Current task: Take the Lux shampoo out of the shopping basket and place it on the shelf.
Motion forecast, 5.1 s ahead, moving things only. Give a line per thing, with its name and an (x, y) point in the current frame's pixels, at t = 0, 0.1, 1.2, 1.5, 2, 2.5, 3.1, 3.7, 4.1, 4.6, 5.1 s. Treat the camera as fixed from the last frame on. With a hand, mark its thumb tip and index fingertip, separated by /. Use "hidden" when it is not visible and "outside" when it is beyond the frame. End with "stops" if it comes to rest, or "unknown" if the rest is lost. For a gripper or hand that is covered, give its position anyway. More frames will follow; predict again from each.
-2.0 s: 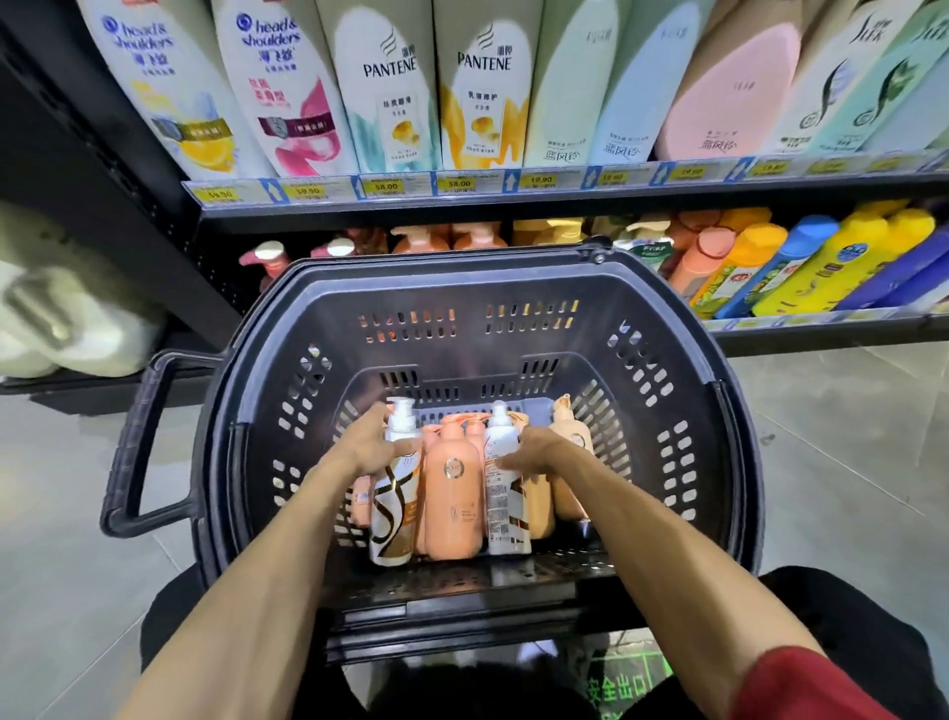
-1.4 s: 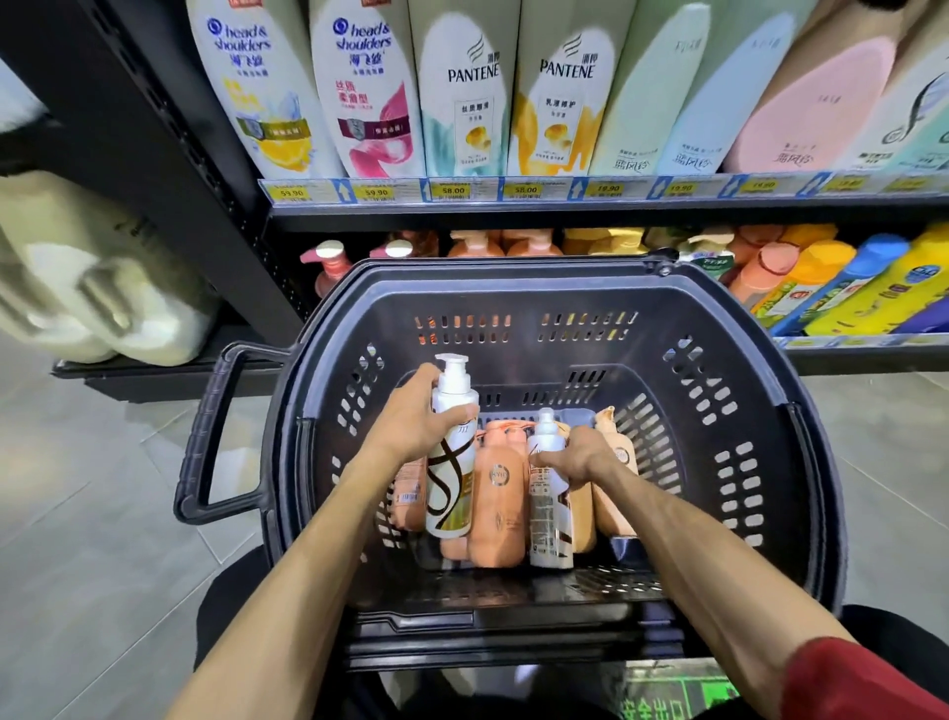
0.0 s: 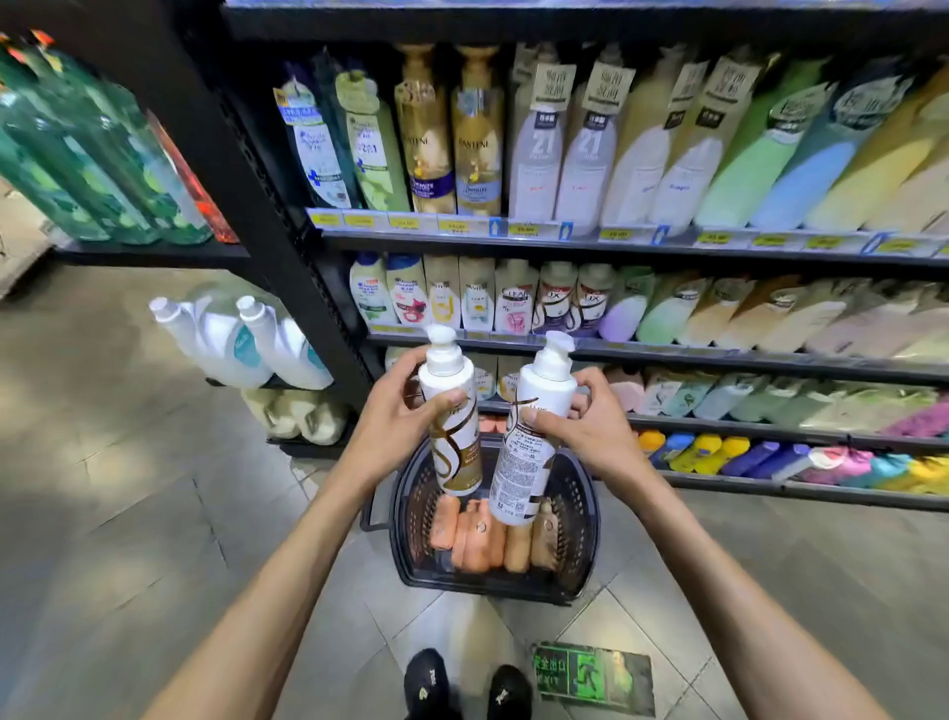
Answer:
white and gold Lux pump bottle: (531, 438) (539, 421) outside outside outside outside outside outside outside outside outside
white and gold Lux pump bottle: (451, 419) (451, 402) (320, 127) (294, 91) (293, 52) (298, 44) (285, 34) (301, 41) (295, 24) outside outside
left hand: (461, 387)/(449, 355) (460, 368)/(449, 333) (320, 64)/(313, 22) (300, 34)/outside outside outside outside outside outside outside outside
right hand: (523, 418)/(559, 391) (525, 402)/(565, 371) outside outside outside outside outside outside outside outside (404, 35)/outside

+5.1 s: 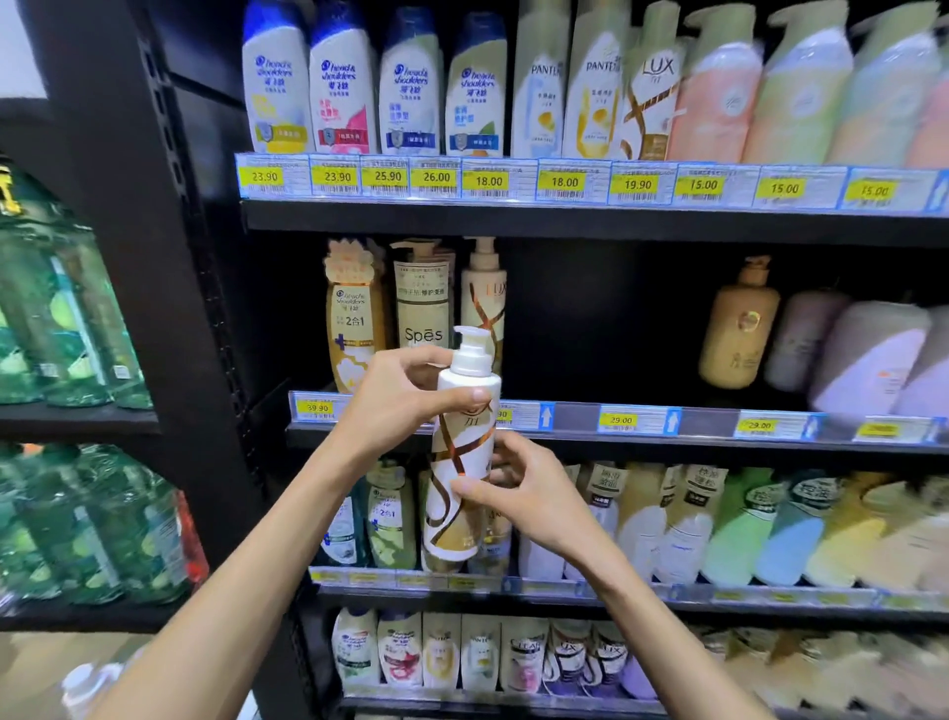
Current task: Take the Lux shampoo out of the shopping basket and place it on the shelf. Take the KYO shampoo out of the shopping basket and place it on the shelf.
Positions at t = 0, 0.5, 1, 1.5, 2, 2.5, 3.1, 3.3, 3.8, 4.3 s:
white and gold Lux pump bottle: (461, 457) (531, 349) (515, 326) (486, 341) (486, 341) (488, 340) (480, 344) stops
left hand: (484, 397)/(477, 370) (399, 396)/(366, 367) (403, 417)/(372, 387) (400, 417)/(369, 386) (401, 418)/(370, 386) (394, 421)/(365, 388) (396, 461)/(382, 409) (405, 489)/(390, 431) (456, 633)/(432, 570) outside
right hand: (455, 485)/(464, 449) (515, 353)/(517, 355) (497, 337)/(512, 330) (473, 365)/(488, 339) (475, 363)/(496, 335) (482, 366)/(502, 348) (508, 453)/(512, 395) (528, 503)/(529, 436) (584, 659)/(577, 581) outside

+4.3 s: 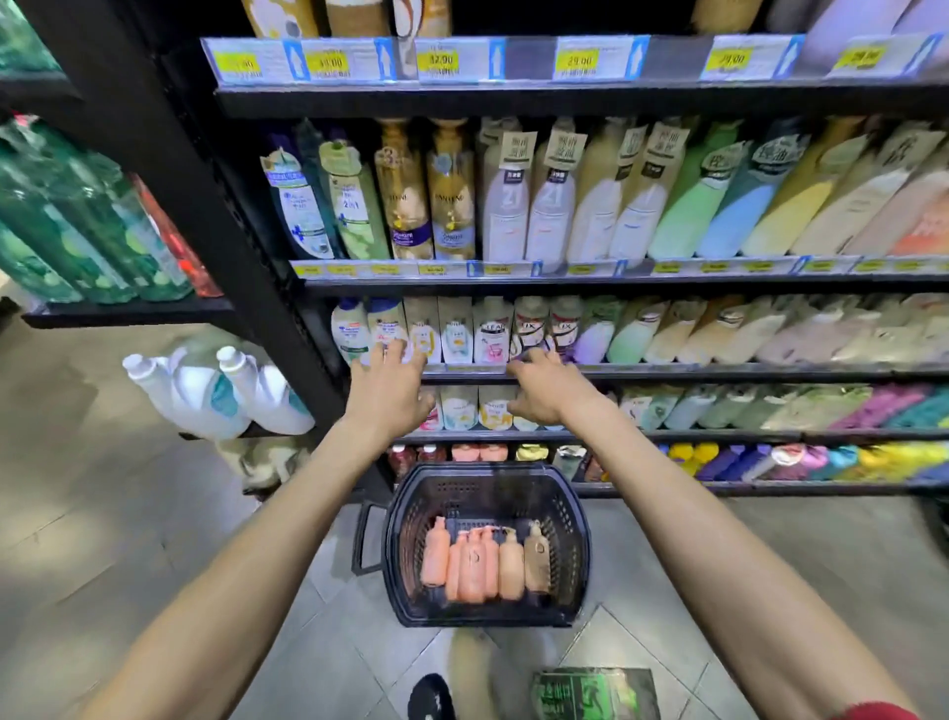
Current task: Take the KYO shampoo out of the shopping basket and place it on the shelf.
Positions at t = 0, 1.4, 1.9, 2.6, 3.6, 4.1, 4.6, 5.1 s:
peach KYO pump bottle: (472, 569) (472, 569) (465, 568) (481, 560) (512, 548) (515, 543) (512, 543) (510, 522)
peach KYO pump bottle: (455, 569) (455, 569) (455, 569) (455, 569) (455, 569) (465, 573) (466, 572) (465, 532)
left hand: (430, 394)/(417, 362) (450, 536)/(444, 524) (450, 534)/(445, 525) (453, 548)/(447, 540) (470, 570)/(454, 528) (472, 572)/(454, 539) (471, 578)/(464, 545) (469, 541)/(456, 507)
right hand: (508, 405)/(511, 372) (471, 562)/(491, 544) (461, 566)/(487, 550) (480, 553)/(514, 543) (507, 544)/(529, 530) (510, 539)/(531, 528) (509, 538)/(529, 526) (513, 519)/(530, 511)

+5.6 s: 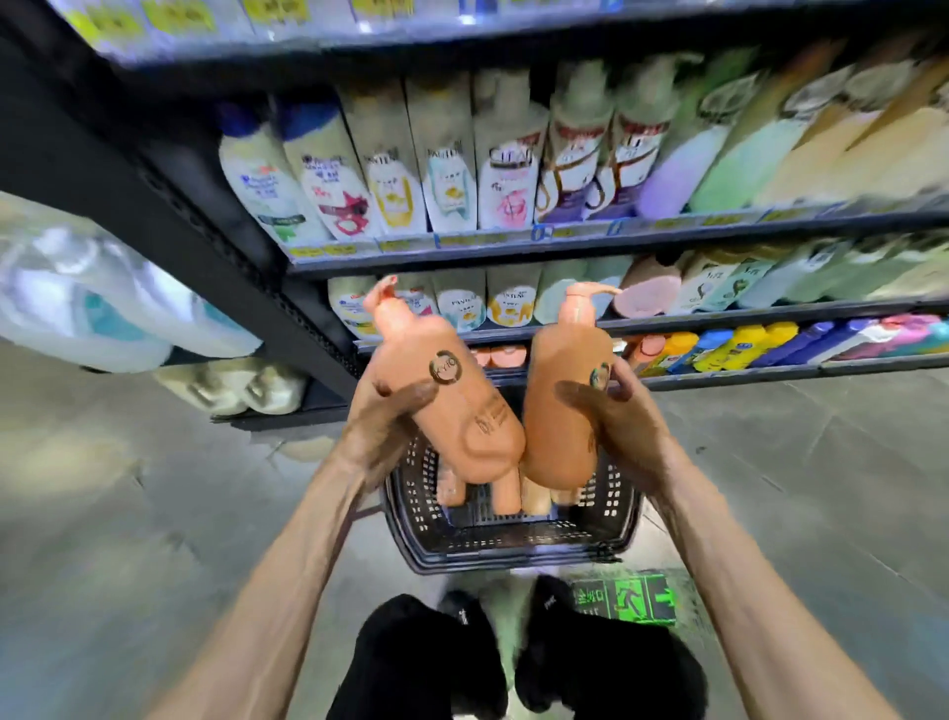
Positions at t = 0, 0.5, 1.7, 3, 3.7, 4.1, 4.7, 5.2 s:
peach KYO pump bottle: (566, 395) (833, 148) hidden hidden hidden hidden hidden hidden
peach KYO pump bottle: (445, 393) (431, 152) hidden hidden hidden hidden hidden hidden
right hand: (556, 393)/(565, 359) (835, 139)/(765, 44) unknown

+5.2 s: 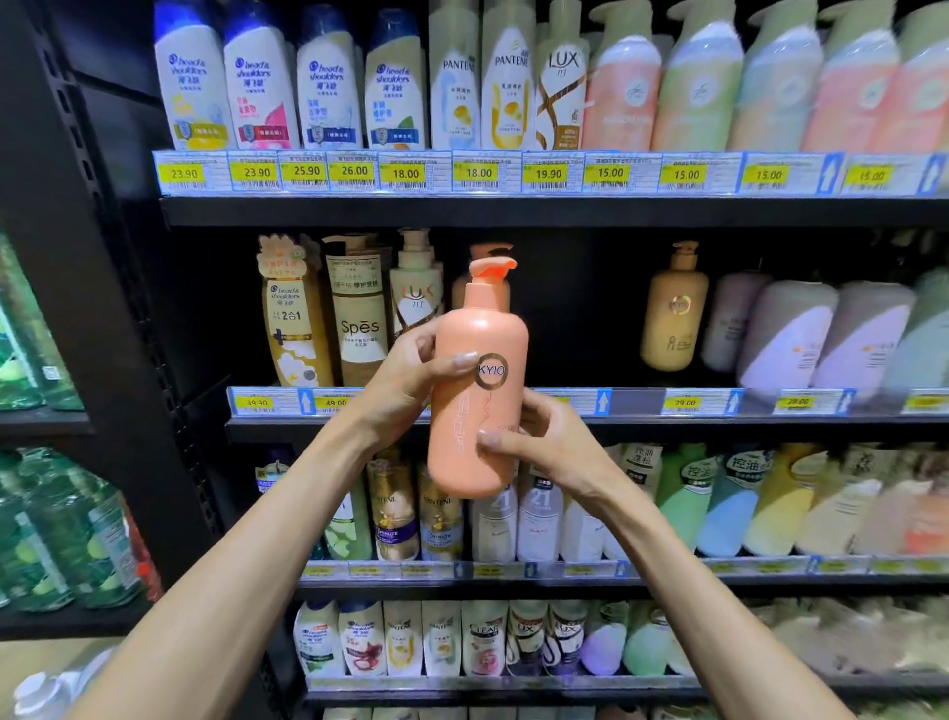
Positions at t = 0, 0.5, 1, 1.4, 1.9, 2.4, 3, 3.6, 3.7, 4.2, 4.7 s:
peach KYO pump bottle: (477, 390) (515, 325) (519, 314) (498, 318) (485, 337) (484, 336) (480, 333) (484, 337) (484, 337) (484, 337) hidden
left hand: (481, 366)/(487, 337) (413, 390)/(397, 364) (392, 415)/(365, 386) (391, 416)/(366, 385) (391, 417)/(368, 385) (392, 417)/(369, 385) (383, 431)/(369, 384) (388, 490)/(387, 421) (383, 517)/(379, 451) (373, 681)/(365, 600) outside
right hand: (481, 439)/(483, 401) (500, 351)/(509, 335) (498, 338)/(518, 323) (481, 355)/(501, 329) (481, 373)/(502, 337) (485, 377)/(503, 347) (486, 378)/(516, 355) (532, 483)/(539, 431) (540, 513)/(545, 456) (519, 691)/(523, 609) outside

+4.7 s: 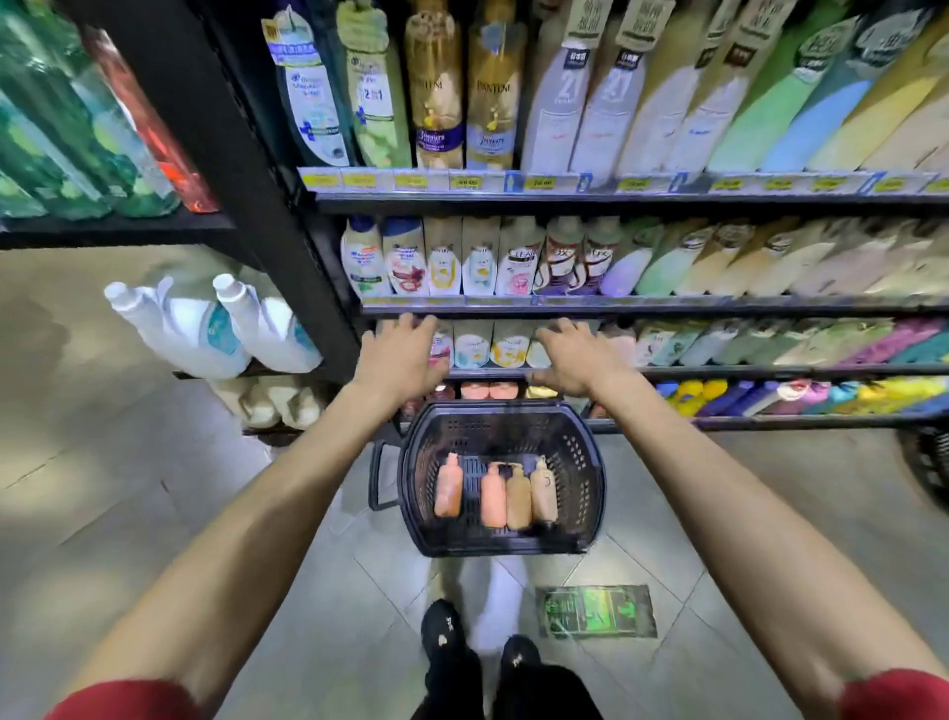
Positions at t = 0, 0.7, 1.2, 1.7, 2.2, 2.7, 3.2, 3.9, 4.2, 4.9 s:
peach KYO pump bottle: (448, 487) (448, 487) (448, 487) (448, 487) (455, 488) (454, 484) (453, 483) (476, 417) (530, 351) (638, 56)
peach KYO pump bottle: (492, 497) (492, 497) (492, 497) (492, 497) (493, 499) (493, 492) (493, 485) (540, 423) (610, 350) (856, 24)
left hand: (446, 361)/(429, 325) (463, 469)/(452, 452) (462, 484)/(452, 468) (459, 479)/(445, 466) (463, 487)/(448, 469) (459, 484)/(447, 466) (462, 480)/(447, 464) (488, 431)/(465, 386) (527, 374)/(491, 309) (587, 124)/outside
right hand: (529, 373)/(540, 332) (502, 468)/(509, 445) (491, 500)/(498, 480) (491, 489)/(498, 468) (487, 492)/(497, 474) unknown

